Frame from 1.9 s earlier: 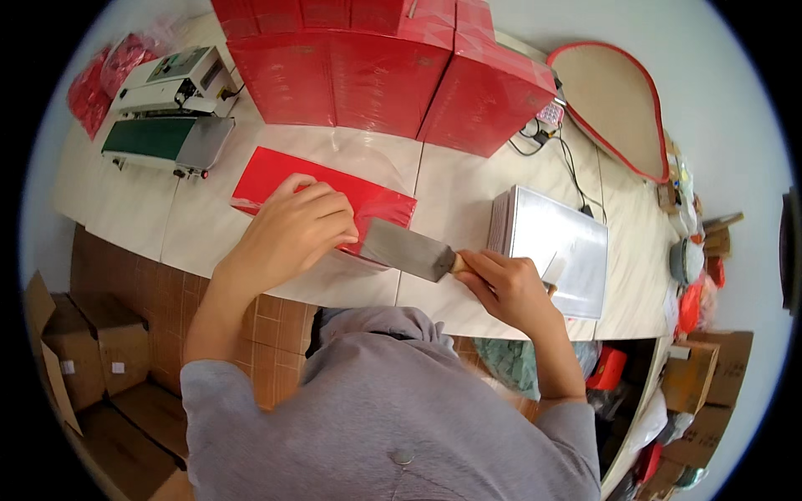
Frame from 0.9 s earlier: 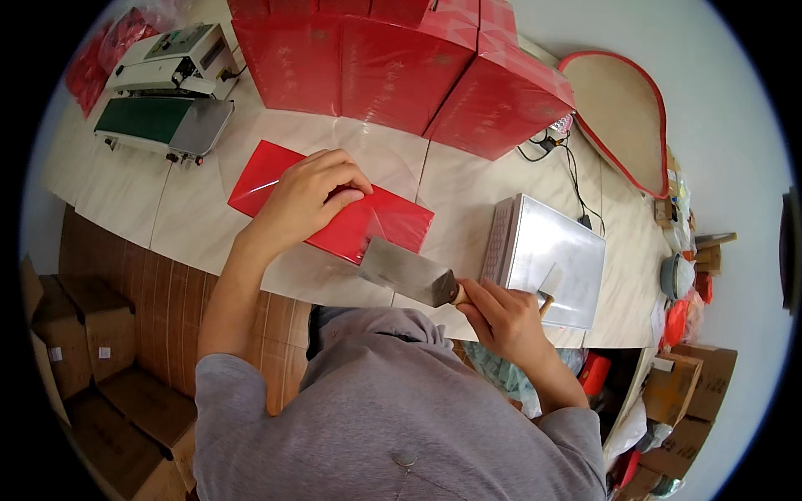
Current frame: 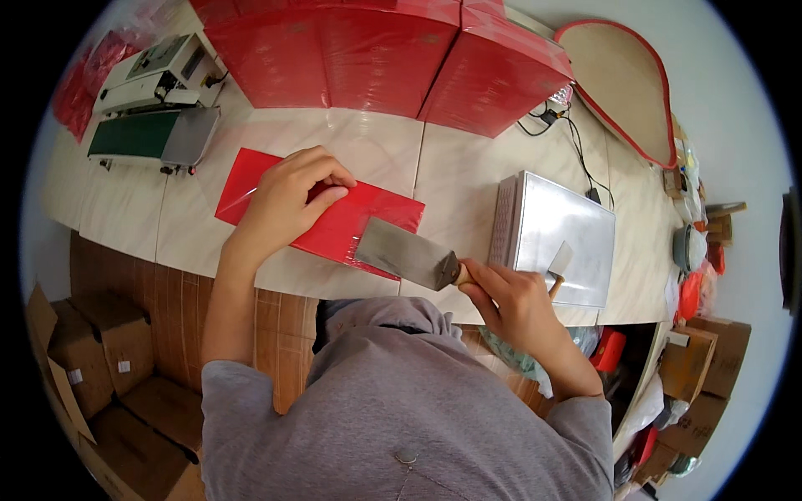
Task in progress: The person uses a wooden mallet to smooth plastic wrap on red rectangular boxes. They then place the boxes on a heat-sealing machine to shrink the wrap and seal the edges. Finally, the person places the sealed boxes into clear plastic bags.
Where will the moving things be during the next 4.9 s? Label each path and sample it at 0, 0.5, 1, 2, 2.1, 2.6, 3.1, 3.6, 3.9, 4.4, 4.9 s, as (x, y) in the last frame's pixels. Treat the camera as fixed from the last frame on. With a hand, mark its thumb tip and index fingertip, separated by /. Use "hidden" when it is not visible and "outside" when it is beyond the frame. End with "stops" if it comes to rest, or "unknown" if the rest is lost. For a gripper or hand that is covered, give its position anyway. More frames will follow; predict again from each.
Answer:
red box in clear plastic wrap: (320, 210) (324, 209) (327, 212) (312, 202) (315, 204) (312, 220) (315, 213) (320, 215) (327, 219) (313, 199) (318, 189)
metal spatula with wooden handle: (426, 261) (426, 221) (433, 218) (538, 254) (545, 243) (421, 240) (420, 230) (431, 235) (491, 246) (545, 245) (548, 252)
left hand: (340, 190)/(340, 184) (381, 182)/(391, 136) (374, 201)/(368, 193) (191, 163)/(232, 141) (189, 164)/(219, 140) (364, 191)/(379, 141) (374, 195)/(373, 186) (368, 211)/(366, 205) (261, 146)/(259, 111) (202, 165)/(236, 144) (218, 179)/(238, 166)
right hand: (461, 291)/(467, 270) (456, 243)/(461, 234) (450, 243)/(455, 233) (538, 258)/(536, 262) (547, 256)/(545, 257) (467, 244)/(471, 233) (459, 234)/(462, 225) (456, 236)/(458, 229) (528, 247)/(520, 240) (544, 250)/(546, 254) (366, 265)/(369, 246)

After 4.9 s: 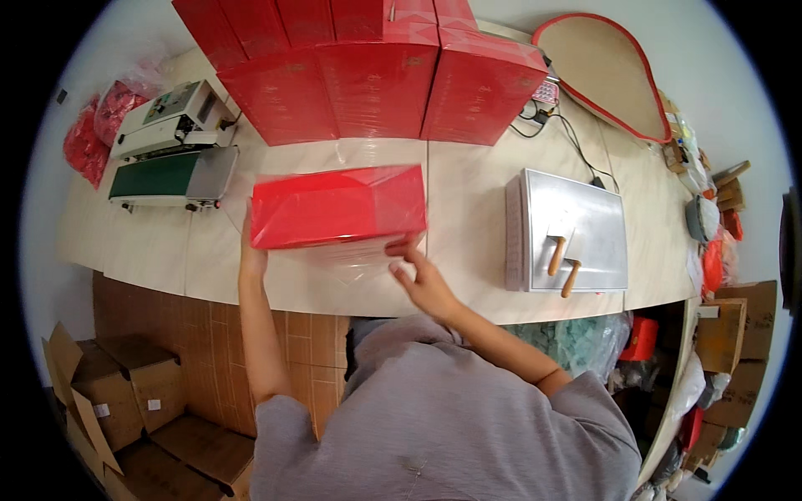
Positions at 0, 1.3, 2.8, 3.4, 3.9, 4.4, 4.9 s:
metal spatula with wooden handle: (574, 259) (584, 248) (431, 249) (459, 268) (452, 245) (416, 255) (417, 248)
left hand: (246, 204)/(262, 194) (394, 247)/(375, 247) (358, 229)/(364, 223) (349, 240)/(361, 229) (350, 240)/(359, 228) (341, 255)/(349, 238) (350, 257)/(343, 252)
right hand: (390, 267)/(390, 251) (577, 266)/(580, 263) (462, 279)/(467, 268) (491, 294)/(497, 280) (483, 273)/(489, 261) (454, 283)/(458, 264) (457, 275)/(464, 257)

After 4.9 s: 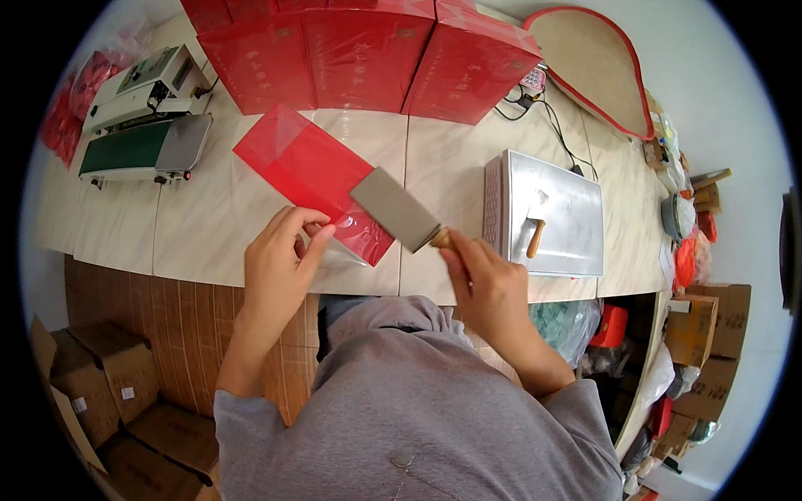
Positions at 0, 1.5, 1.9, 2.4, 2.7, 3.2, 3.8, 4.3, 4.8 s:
metal spatula with wooden handle: (412, 222) (392, 236) (378, 241) (395, 251) (454, 268) (368, 252) (399, 245) (378, 259) (321, 178)
left hand: (331, 231)/(323, 226) (343, 269)/(338, 238) (323, 258)/(323, 240) (345, 213)/(335, 203) (363, 202)/(346, 189) (367, 201)/(356, 189) (227, 124)/(248, 116) (228, 156)/(265, 143) (241, 159)/(275, 143)
right hand: (445, 254)/(452, 235) (418, 274)/(431, 248) (406, 279)/(418, 250) (428, 285)/(435, 258) (492, 299)/(496, 277) (403, 283)/(408, 254) (432, 285)/(437, 260) (417, 290)/(417, 259) (355, 202)/(352, 168)

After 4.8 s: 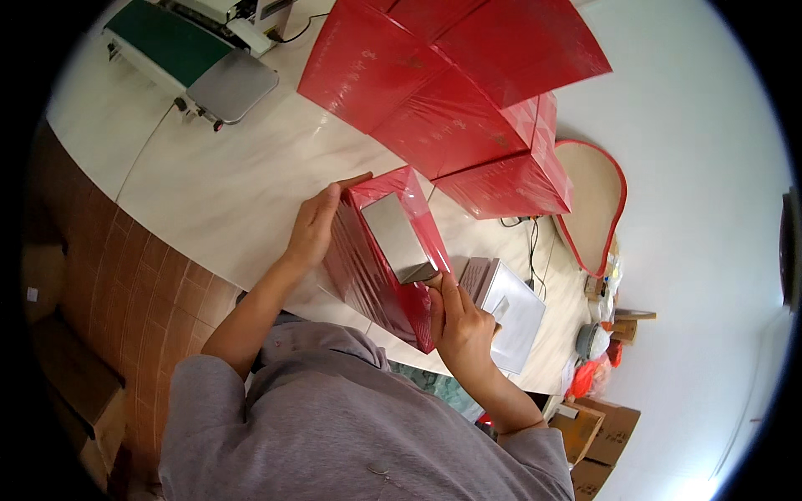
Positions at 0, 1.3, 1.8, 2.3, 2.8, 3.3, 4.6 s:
red box in clear plastic wrap: (386, 257) (395, 259) (399, 252) (388, 242) (345, 231) (326, 228) (380, 264)
metal spatula with wooden handle: (407, 256) (397, 202) (435, 334) (427, 348) (435, 349) (449, 309) hidden
left hand: (333, 182)/(363, 181) (345, 172)/(355, 173) (348, 166)/(365, 155) (349, 163)/(356, 137) (322, 147)/(336, 129) (309, 137)/(317, 120) (330, 282)/(344, 306)
right hand: (430, 294)/(445, 269) (428, 236)/(435, 225) (458, 366)/(468, 350) (449, 385)/(463, 367) (447, 361)/(441, 364) (445, 326)/(437, 323) (367, 214)/(411, 154)

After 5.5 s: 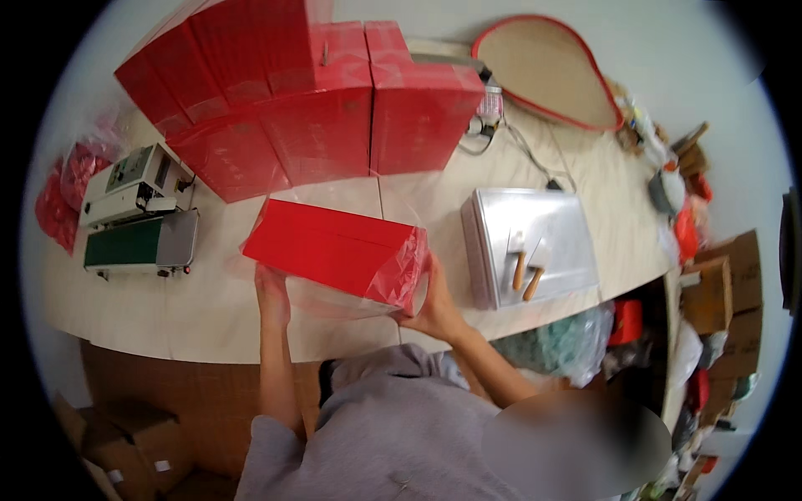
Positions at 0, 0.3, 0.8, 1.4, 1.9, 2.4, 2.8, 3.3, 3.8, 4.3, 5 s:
red box in clear plastic wrap: (336, 254) (361, 263) (429, 263) (438, 261) (390, 265) (402, 261) (398, 261) (410, 262) (400, 263) (391, 264) (381, 264)
metal spatula with wooden handle: (518, 254) (518, 254) (518, 254) (512, 250) (504, 243) (490, 259) (488, 264) (493, 283) (483, 281) stops
left hand: (255, 258)/(268, 238) (245, 272)/(253, 226) (440, 242)/(452, 236) (455, 244)/(437, 243) (405, 240)/(391, 251) (429, 285)/(420, 227) (419, 281)/(415, 257) (422, 254)/(413, 270) (406, 252)/(396, 271) (399, 253)/(392, 272) (391, 246)/(382, 256)
right hand: (392, 314)/(425, 247) (401, 311)/(434, 241) (514, 267)/(523, 257) (507, 264)/(515, 271) (527, 258)/(525, 255) (521, 273)/(520, 264) (515, 279)/(517, 270) (522, 291)/(525, 279) (509, 293)/(513, 278) stops

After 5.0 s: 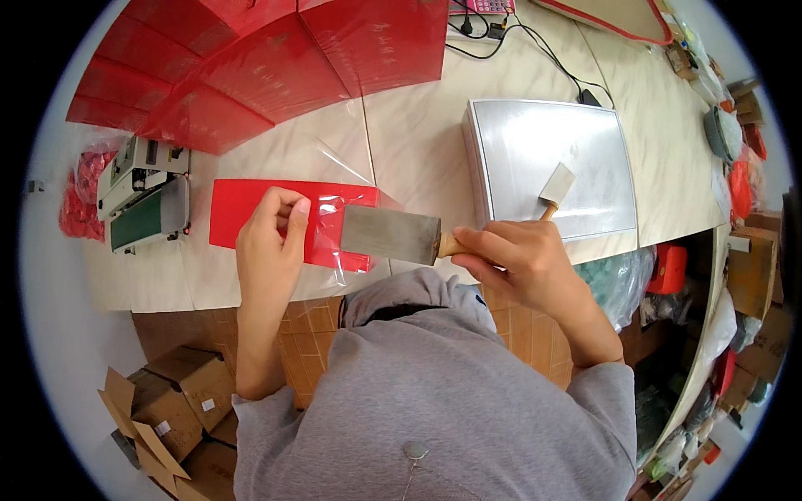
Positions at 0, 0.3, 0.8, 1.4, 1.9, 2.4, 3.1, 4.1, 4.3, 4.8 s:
red box in clear plastic wrap: (294, 223) (289, 221) (287, 221) (283, 220) (275, 220) (285, 211) (287, 205) (286, 219) (282, 219) (289, 219)
metal spatula with wooden handle: (417, 239) (392, 244) (378, 249) (371, 251) (415, 250) (402, 272) (391, 240) (409, 229) (393, 217) (383, 207)
left hand: (303, 200)/(299, 211) (331, 270)/(318, 251) (306, 291)/(302, 269) (317, 282)/(312, 267) (313, 263)/(301, 254) (325, 216)/(312, 210) (308, 187)/(309, 183) (301, 180)/(299, 169) (321, 171)/(315, 142) (334, 182)/(324, 167)
right hand: (461, 259)/(464, 242) (436, 265)/(439, 247) (424, 267)/(427, 249) (414, 272)/(417, 251) (465, 270)/(468, 248) (447, 293)/(447, 268) (438, 265)/(435, 241) (459, 249)/(464, 230) (442, 232)/(446, 217) (432, 223)/(432, 205)

